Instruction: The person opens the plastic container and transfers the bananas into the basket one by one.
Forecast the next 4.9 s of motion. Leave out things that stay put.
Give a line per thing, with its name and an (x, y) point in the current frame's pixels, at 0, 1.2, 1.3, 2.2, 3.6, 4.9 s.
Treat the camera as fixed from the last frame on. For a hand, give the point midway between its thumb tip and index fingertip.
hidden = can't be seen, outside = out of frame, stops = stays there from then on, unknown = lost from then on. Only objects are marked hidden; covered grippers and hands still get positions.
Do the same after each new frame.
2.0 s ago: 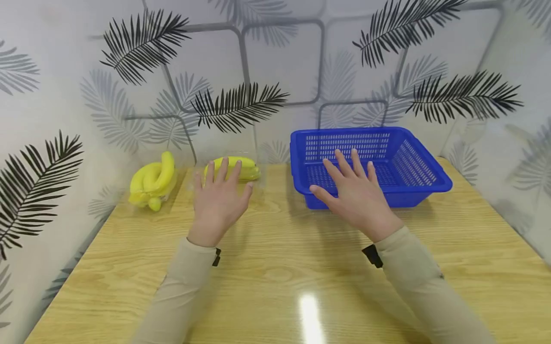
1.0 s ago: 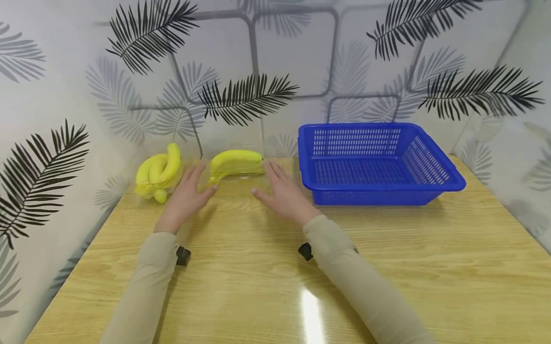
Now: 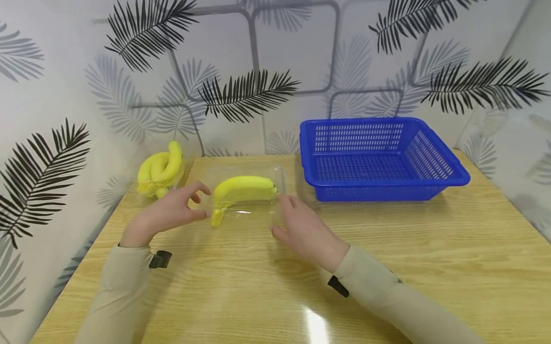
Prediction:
clear plastic clamshell container: (245, 196) (243, 195) (243, 193) (249, 185) (254, 187) (254, 187)
yellow banana bunch: (243, 188) (245, 187) (245, 187) (245, 187) (245, 179) (240, 169)
left hand: (216, 202) (215, 197) (216, 199) (218, 189) stops
right hand: (276, 207) (274, 170) (275, 169) (273, 162) (259, 178) (254, 166)

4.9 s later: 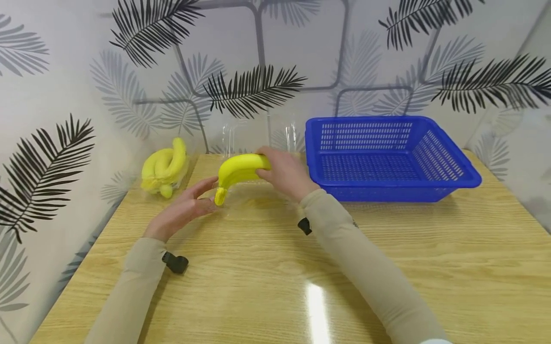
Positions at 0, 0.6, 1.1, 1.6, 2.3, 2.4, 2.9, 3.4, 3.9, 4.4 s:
yellow banana bunch: (244, 166) (259, 148) (285, 140) (318, 135) (355, 137) (359, 139) (368, 155) (367, 165) stops
right hand: (259, 164) (276, 147) (299, 141) (329, 139) (364, 140) (367, 143) (376, 154) (371, 161) (373, 165) (363, 158)

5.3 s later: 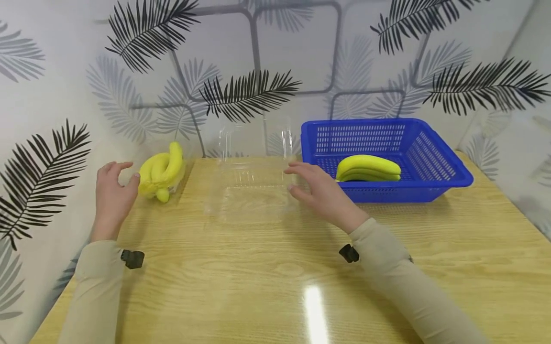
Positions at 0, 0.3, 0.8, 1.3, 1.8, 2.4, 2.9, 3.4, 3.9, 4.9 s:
clear plastic clamshell container: (159, 174) (159, 174) (161, 175) (162, 181) (163, 193) (162, 196) (160, 197) (161, 197) (164, 197) (164, 192)
yellow banana bunch: (174, 164) (174, 164) (174, 164) (176, 172) (177, 183) (178, 186) (176, 186) (177, 186) (178, 186) (180, 180)
yellow banana bunch: (152, 169) (152, 169) (152, 169) (153, 177) (153, 189) (153, 191) (150, 192) (151, 193) (155, 191) (155, 187)
left hand: (148, 169) (146, 173) (153, 176) (156, 187) (149, 199) (147, 201) (144, 199) (149, 194) (162, 189) (151, 184)
right hand: (287, 178) (287, 180) (280, 186) (279, 189) (268, 195) (209, 201) (183, 206) (181, 212) (182, 211) (186, 204)

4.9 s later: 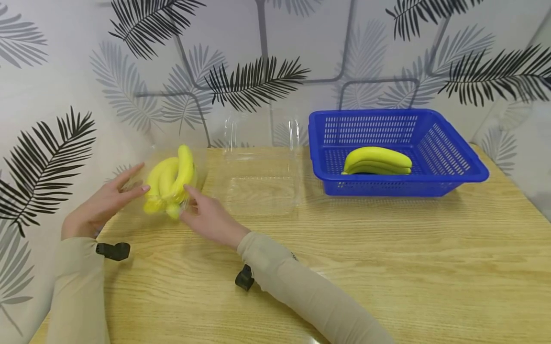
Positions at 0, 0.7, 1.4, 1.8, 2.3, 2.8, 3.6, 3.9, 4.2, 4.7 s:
clear plastic clamshell container: (170, 183) (200, 166) (259, 163) (287, 171) (330, 202) (353, 245) stops
yellow banana bunch: (185, 171) (221, 153) (293, 152) (339, 162) (405, 200) (429, 244) (412, 249) (412, 247) (416, 241) (416, 241)
yellow banana bunch: (160, 179) (192, 160) (249, 158) (279, 169) (320, 202) (341, 242) (345, 248) stops
left hand: (157, 175) (185, 158) (241, 160) (268, 173) (302, 207) (328, 246) (336, 254) (335, 253) (323, 232) (315, 233)
right hand: (191, 195) (224, 157) (280, 156) (314, 167) (358, 196) (380, 235) (382, 237) (383, 236) (372, 243) (352, 264)

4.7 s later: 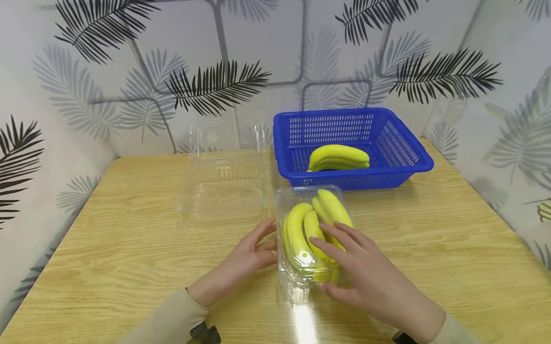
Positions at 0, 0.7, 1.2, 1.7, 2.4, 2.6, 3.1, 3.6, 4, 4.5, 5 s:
clear plastic clamshell container: (317, 238) (317, 236) (317, 235) (316, 234) (316, 235) (317, 234) (321, 234) (333, 236) (336, 237) stops
right hand: (313, 255) (313, 254) (307, 251) (309, 244) (325, 231) (323, 236) (346, 227) (398, 213) (432, 215) (444, 232) (424, 245)

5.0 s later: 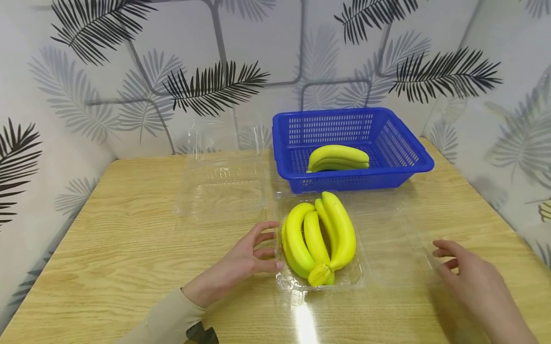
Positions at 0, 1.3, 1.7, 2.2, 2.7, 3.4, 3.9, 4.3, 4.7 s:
yellow banana bunch: (341, 229) (341, 229) (341, 229) (332, 217) (331, 213) (330, 210) (329, 201) (334, 180) (341, 133)
right hand: (424, 246) (406, 224) (367, 209) (330, 206) (326, 203) (326, 202) (327, 194) (333, 177) (341, 136)

